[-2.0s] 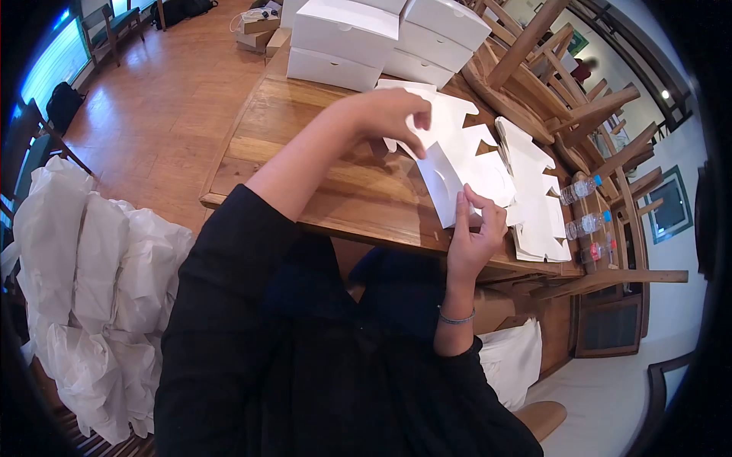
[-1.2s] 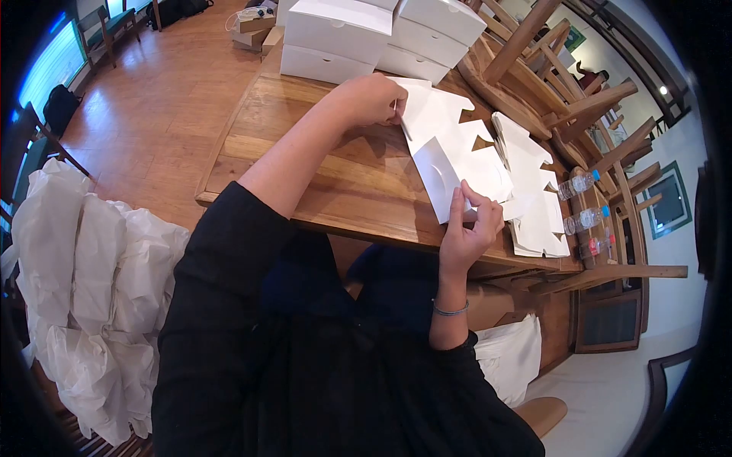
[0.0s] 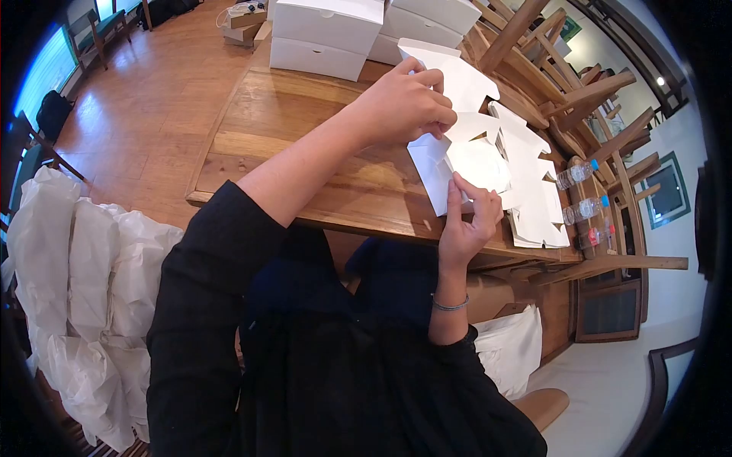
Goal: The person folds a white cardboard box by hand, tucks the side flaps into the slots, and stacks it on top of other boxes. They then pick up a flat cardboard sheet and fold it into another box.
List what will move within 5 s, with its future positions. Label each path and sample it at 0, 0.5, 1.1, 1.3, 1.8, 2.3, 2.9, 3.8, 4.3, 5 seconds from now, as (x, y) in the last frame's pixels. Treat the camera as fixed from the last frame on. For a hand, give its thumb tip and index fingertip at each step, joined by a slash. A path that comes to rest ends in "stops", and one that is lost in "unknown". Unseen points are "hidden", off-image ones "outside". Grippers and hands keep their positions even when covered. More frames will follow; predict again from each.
white cardboard box: (462, 142) (468, 141) (485, 159) (486, 156) (476, 148) (481, 153) (444, 174) (459, 167) (449, 166) (446, 163)
left hand: (436, 131)/(435, 126) (443, 149)/(437, 146) (446, 163)/(452, 161) (444, 163)/(460, 169) (461, 169)/(467, 166) (446, 155)/(450, 156) (484, 157)/(455, 153) (495, 120)/(490, 128) (483, 130)/(481, 128) (490, 114)/(484, 111)
right hand: (450, 185)/(455, 177) (449, 185)/(454, 177) (496, 197)/(508, 184) (526, 188)/(545, 188) (510, 179)/(525, 172) (502, 202)/(519, 181) (492, 204)/(496, 191) (486, 209)/(489, 199) (491, 202)/(496, 184) (481, 213)/(481, 197)

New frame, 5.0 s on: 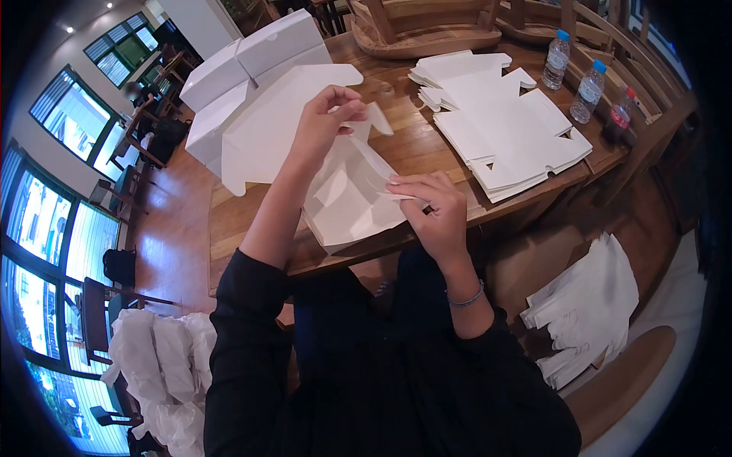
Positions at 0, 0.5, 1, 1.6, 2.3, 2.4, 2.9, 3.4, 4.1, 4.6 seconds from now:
white cardboard box: (339, 181) (340, 187) (342, 188) (344, 184) (338, 187) (337, 188) (339, 189) (342, 191) (338, 191) (329, 192)
left hand: (359, 100)/(359, 99) (375, 160)/(377, 157) (369, 173)/(369, 169) (369, 161)/(372, 158) (373, 166)/(374, 163) (374, 165)/(376, 162) (373, 167)/(375, 164) (375, 167)/(380, 163) (374, 167)/(375, 159) (383, 172)/(390, 159)
right hand: (407, 199)/(394, 186) (409, 193)/(402, 178) (429, 191)/(429, 190) (441, 184)/(429, 179) (414, 177)/(418, 173) (412, 178)/(415, 173) (412, 165)/(414, 164) (414, 174)/(417, 173) (394, 166)/(403, 168) (401, 184)/(394, 181)

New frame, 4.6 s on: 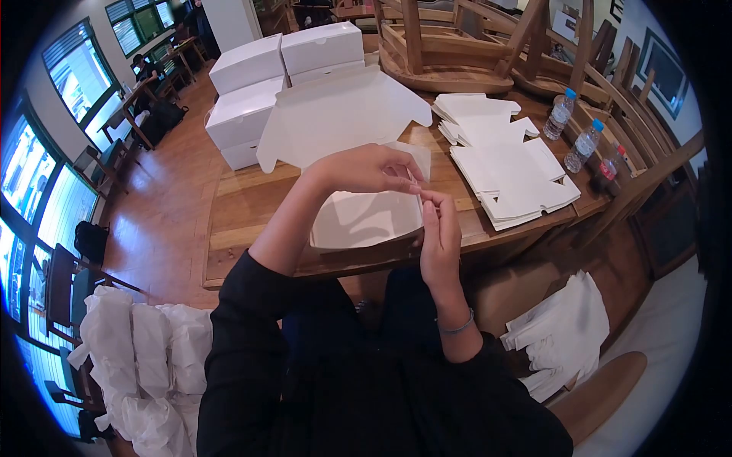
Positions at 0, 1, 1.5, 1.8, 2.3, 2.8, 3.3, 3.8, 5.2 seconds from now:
white cardboard box: (360, 200) (372, 170) (370, 174) (371, 176) (370, 175) (369, 174) (369, 172) (365, 170) (360, 151)
left hand: (417, 190)/(419, 180) (375, 227)/(379, 214) (377, 224)/(373, 221) (377, 223)/(366, 222) (380, 227)/(367, 221) (379, 226)/(373, 222) (375, 231)/(373, 225) (271, 116)/(274, 118) (305, 149)/(311, 134)
right hand: (430, 203)/(420, 200) (403, 253)/(409, 238) (432, 212)/(423, 205) (435, 206)/(433, 198) (426, 206)/(420, 198) (410, 207)/(400, 196) (403, 216)/(395, 204) (444, 166)/(458, 150) (401, 119)/(402, 92)

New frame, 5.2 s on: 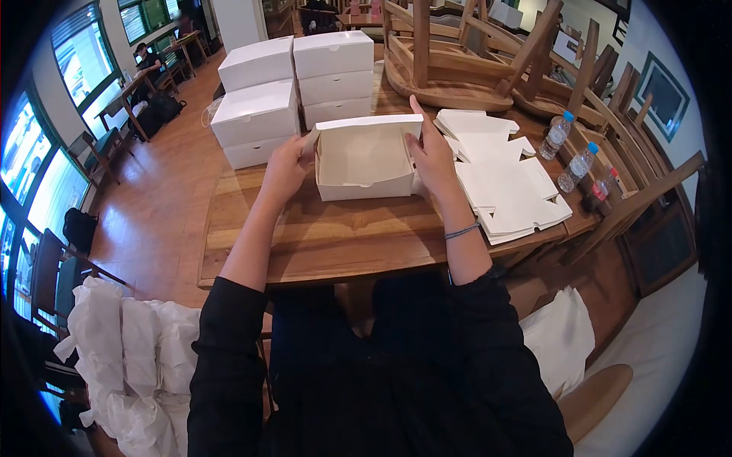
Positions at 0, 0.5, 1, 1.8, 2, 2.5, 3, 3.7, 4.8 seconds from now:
right hand: (407, 132)/(410, 106) (403, 129)/(399, 117) (401, 131)/(398, 119) (406, 130)/(397, 129) (404, 131)/(399, 131) (399, 139)/(400, 129) (398, 138)/(400, 127) (391, 155)/(394, 134) (394, 148)/(387, 128)

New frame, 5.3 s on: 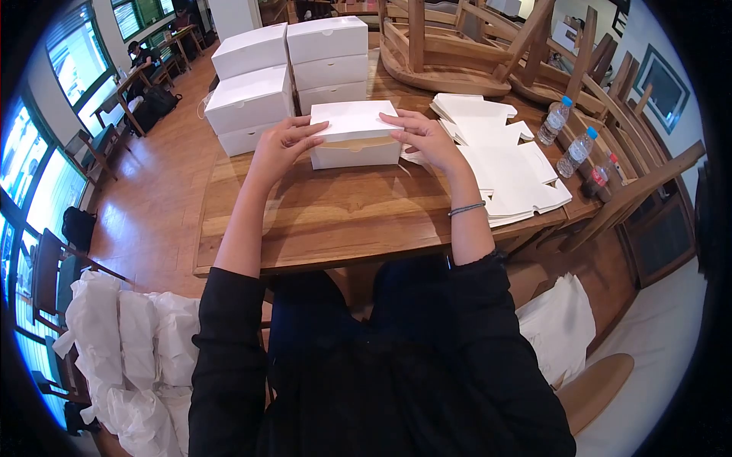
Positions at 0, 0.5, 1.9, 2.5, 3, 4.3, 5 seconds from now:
right hand: (390, 130)/(381, 112) (384, 153)/(376, 116) (387, 135)/(382, 118) stops

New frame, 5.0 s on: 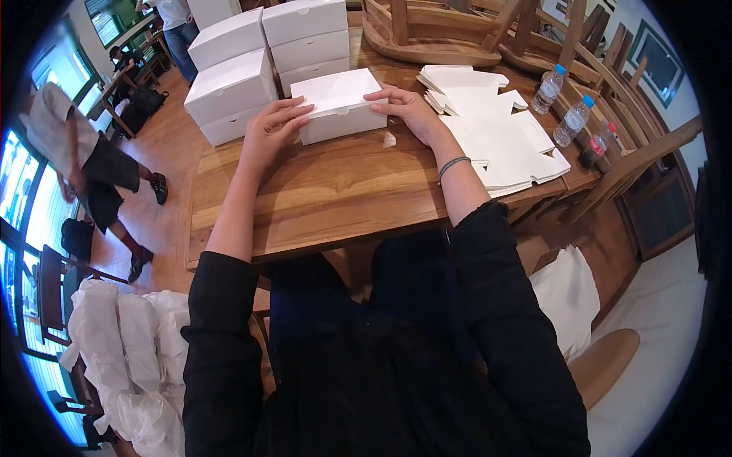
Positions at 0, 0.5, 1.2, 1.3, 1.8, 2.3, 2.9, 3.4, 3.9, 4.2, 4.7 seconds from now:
white cardboard box: (337, 106) (337, 107) (338, 105) (339, 105) (337, 105) (330, 92) (232, 40) (210, 59) (214, 67) stops
left hand: (304, 118)/(310, 105) (307, 119)/(310, 108) (317, 122)/(312, 109) (317, 121)/(312, 110) (314, 121)/(311, 110) (307, 116)/(308, 99) (225, 83)/(174, 68) (197, 93)/(158, 84) (197, 94)/(162, 85) (202, 96)/(165, 83) (196, 101)/(166, 85)
right hand: (371, 108)/(364, 96) (370, 107)/(364, 98) (366, 115)/(360, 95) (366, 114)/(361, 95) (365, 112)/(362, 95) (364, 105)/(363, 82) (252, 73)/(301, 25) (227, 85)/(262, 35) (232, 97)/(270, 42) (232, 104)/(266, 45) (232, 109)/(258, 50)

